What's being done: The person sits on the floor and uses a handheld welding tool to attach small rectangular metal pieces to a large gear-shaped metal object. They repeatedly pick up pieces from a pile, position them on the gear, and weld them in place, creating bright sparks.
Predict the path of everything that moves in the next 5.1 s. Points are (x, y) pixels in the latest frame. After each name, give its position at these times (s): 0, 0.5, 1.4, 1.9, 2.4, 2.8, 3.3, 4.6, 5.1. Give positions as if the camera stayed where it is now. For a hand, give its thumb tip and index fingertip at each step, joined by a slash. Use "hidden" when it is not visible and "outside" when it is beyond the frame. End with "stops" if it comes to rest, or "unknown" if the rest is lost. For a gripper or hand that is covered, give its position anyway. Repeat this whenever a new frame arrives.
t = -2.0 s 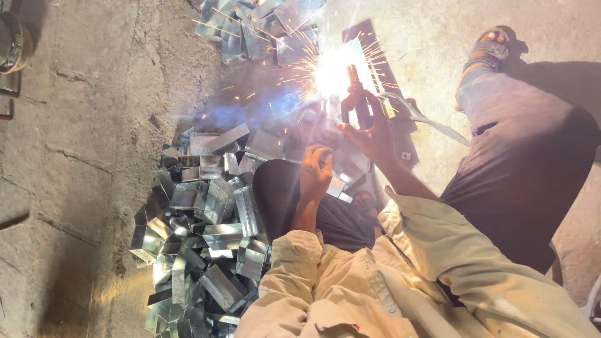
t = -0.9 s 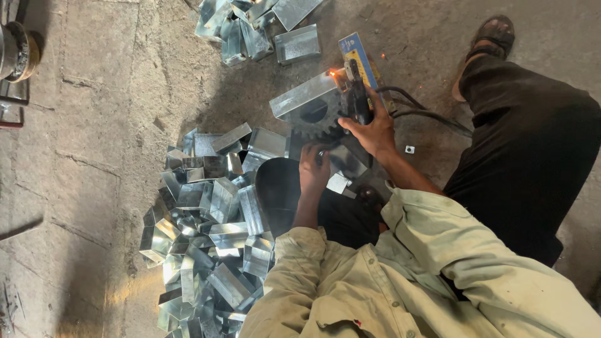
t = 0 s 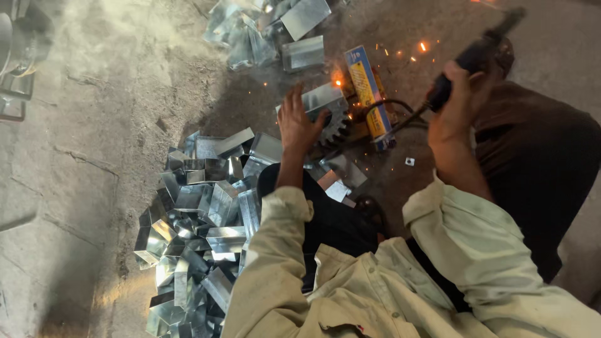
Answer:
black welding electrode holder: (467, 62) (405, 71) (358, 111) (358, 115) (356, 112) (392, 92) (410, 80) (395, 101) (377, 98)
folded sheet metal box: (313, 101) (296, 91) (301, 96) (301, 96) (301, 96) (301, 96) (294, 1) hidden hidden
folded sheet metal box: (250, 213) (250, 213) (250, 213) (250, 213) (250, 213) (250, 213) hidden (241, 181) (307, 100)
left hand: (322, 112)/(303, 89) (296, 94)/(289, 93) (293, 148)/(292, 147) (294, 152)/(293, 149) (295, 153)/(293, 150) (297, 144)/(298, 142) (280, 11)/(284, 5) (246, 189)/(240, 184) (313, 84)/(312, 88)
right hand: (446, 73)/(474, 54) (385, 94)/(415, 66) (349, 138)/(368, 103) (347, 140)/(365, 105) (347, 141)/(362, 109) (371, 119)/(400, 89) (385, 103)/(418, 78) (379, 116)/(400, 93) (358, 119)/(384, 92)

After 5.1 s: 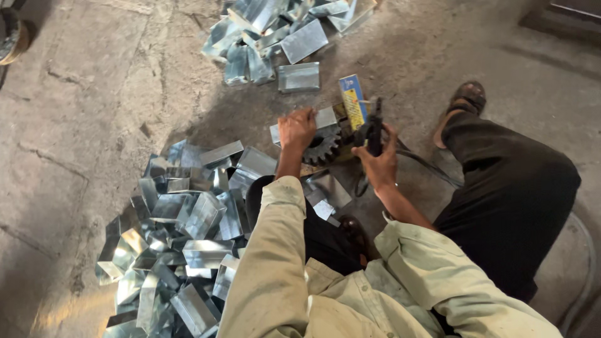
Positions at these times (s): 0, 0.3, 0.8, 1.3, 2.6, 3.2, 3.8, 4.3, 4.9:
black welding electrode holder: (373, 130) (366, 133) (361, 132) (364, 132) (378, 124) (373, 128) (365, 137) stops
left hand: (312, 111)/(309, 114) (310, 117)/(307, 110) (358, 207)/(356, 197) (357, 214)/(354, 205) (322, 157)/(321, 152) (307, 115)/(301, 113) (305, 144)/(306, 141) (305, 161)/(308, 161) (304, 164)/(305, 161)
right hand: (354, 148)/(380, 124) (347, 153)/(372, 123) (346, 154)/(368, 124) (348, 155)/(371, 127) (358, 145)/(386, 119) (355, 151)/(383, 122) (352, 157)/(375, 127) (349, 159)/(372, 129) (351, 161)/(368, 133)

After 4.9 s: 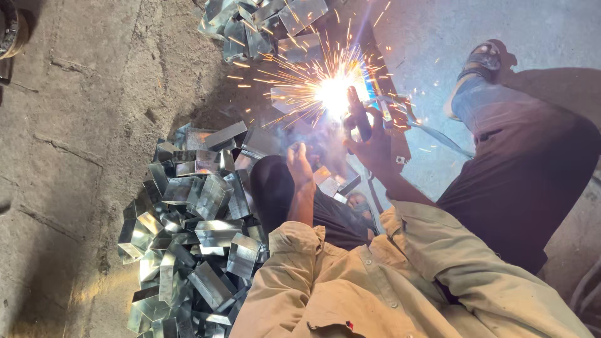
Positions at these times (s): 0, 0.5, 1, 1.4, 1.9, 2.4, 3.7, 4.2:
black welding electrode holder: (358, 113) (377, 103) (376, 103) (377, 104) (366, 112) (365, 114) (361, 115) (371, 109)
folded sheet metal box: (300, 99) (305, 94) (312, 86) (303, 95) (315, 102) stops
left hand: (302, 146)/(303, 144) (301, 105)/(305, 98) (322, 98)/(318, 95) (319, 89)/(314, 92) (319, 93)/(315, 88) (325, 151)/(322, 145) (322, 150)/(318, 145) (322, 149)/(317, 143)
right hand: (348, 142)/(365, 111) (358, 128)/(386, 100) (356, 127)/(385, 98) (358, 126)/(385, 100) (350, 135)/(375, 104) (349, 135)/(373, 105) (355, 138)/(371, 103) (355, 132)/(379, 102)

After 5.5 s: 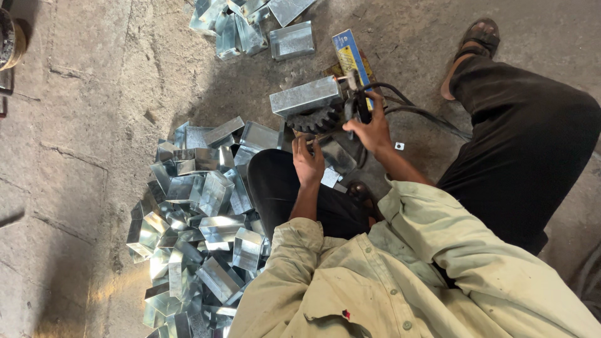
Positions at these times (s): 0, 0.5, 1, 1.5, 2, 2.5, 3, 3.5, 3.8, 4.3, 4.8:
black welding electrode holder: (359, 100) (359, 100) (358, 101) (359, 101) (360, 100) (383, 89) (382, 88) (356, 99) (351, 107) (351, 103) (352, 102)
folded sheet metal box: (304, 98) (304, 98) (304, 98) (304, 98) (304, 98) (304, 98) (297, 56) (296, 85) stops
left hand: (315, 141)/(312, 137) (316, 141)/(314, 138) (316, 141)/(312, 138) (316, 142)/(312, 138) (318, 140)/(314, 135) (292, 128)/(285, 123) (306, 82)/(290, 75) (296, 87)/(289, 87) (290, 118)/(291, 116) (288, 135)/(288, 134) (290, 135)/(290, 134)
right hand: (348, 126)/(365, 94) (346, 126)/(367, 91) (347, 127)/(368, 92) (346, 128)/(366, 93) (349, 127)/(363, 97) (365, 112)/(390, 86) (362, 111)/(389, 84) (346, 124)/(366, 87) (345, 127)/(360, 92) stops

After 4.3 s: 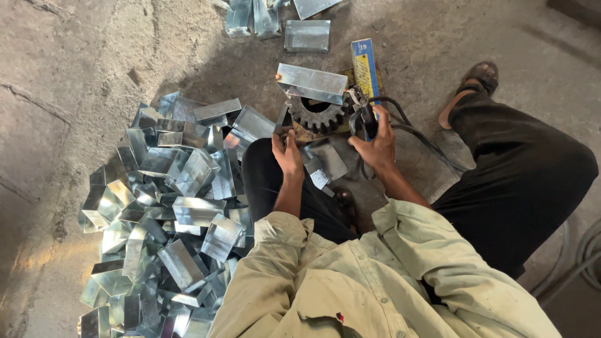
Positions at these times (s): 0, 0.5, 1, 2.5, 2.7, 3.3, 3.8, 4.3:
black welding electrode holder: (363, 115) (365, 113) (367, 116) (392, 111) (389, 112) (395, 115) (389, 120) (382, 110)
folded sheet metal box: (228, 175) (228, 175) (228, 175) hidden (210, 161) (217, 166) (239, 103) (328, 92)
left hand: (291, 131)/(290, 130) (292, 131)/(292, 131) (293, 131)/(293, 129) (222, 33)/outside (226, 175)/(213, 174) (242, 181)/(219, 178) (240, 128)/(229, 120) (335, 113)/(327, 83)
right hand: (352, 137)/(374, 106) (353, 138)/(371, 109) (358, 133)/(375, 107) (370, 128)/(400, 100) (371, 128)/(398, 104) (379, 129)/(403, 104) (373, 136)/(397, 113) (361, 127)/(391, 103)

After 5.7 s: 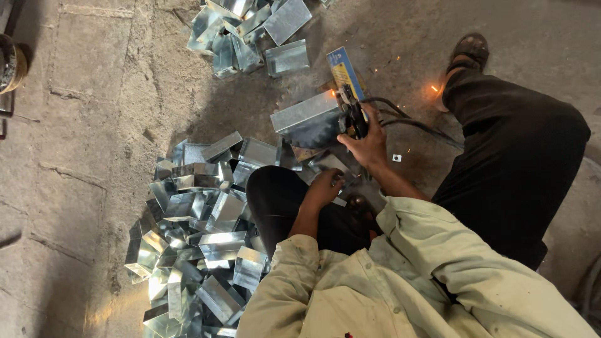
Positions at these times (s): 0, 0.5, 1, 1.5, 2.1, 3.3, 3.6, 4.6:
folded sheet metal box: (305, 114) (305, 114) (305, 114) (305, 114) (308, 119) (292, 103) stops
left hand: (344, 181)/(341, 173) (344, 182)/(342, 175) (344, 184)/(342, 176) (343, 183)/(340, 174) (323, 128)/(301, 99) (318, 161)/(316, 158) stops
right hand: (340, 137)/(358, 105) (341, 137)/(360, 106) (343, 137)/(360, 109) (342, 135)/(361, 105) (346, 129)/(370, 103) (334, 135)/(353, 100) stops

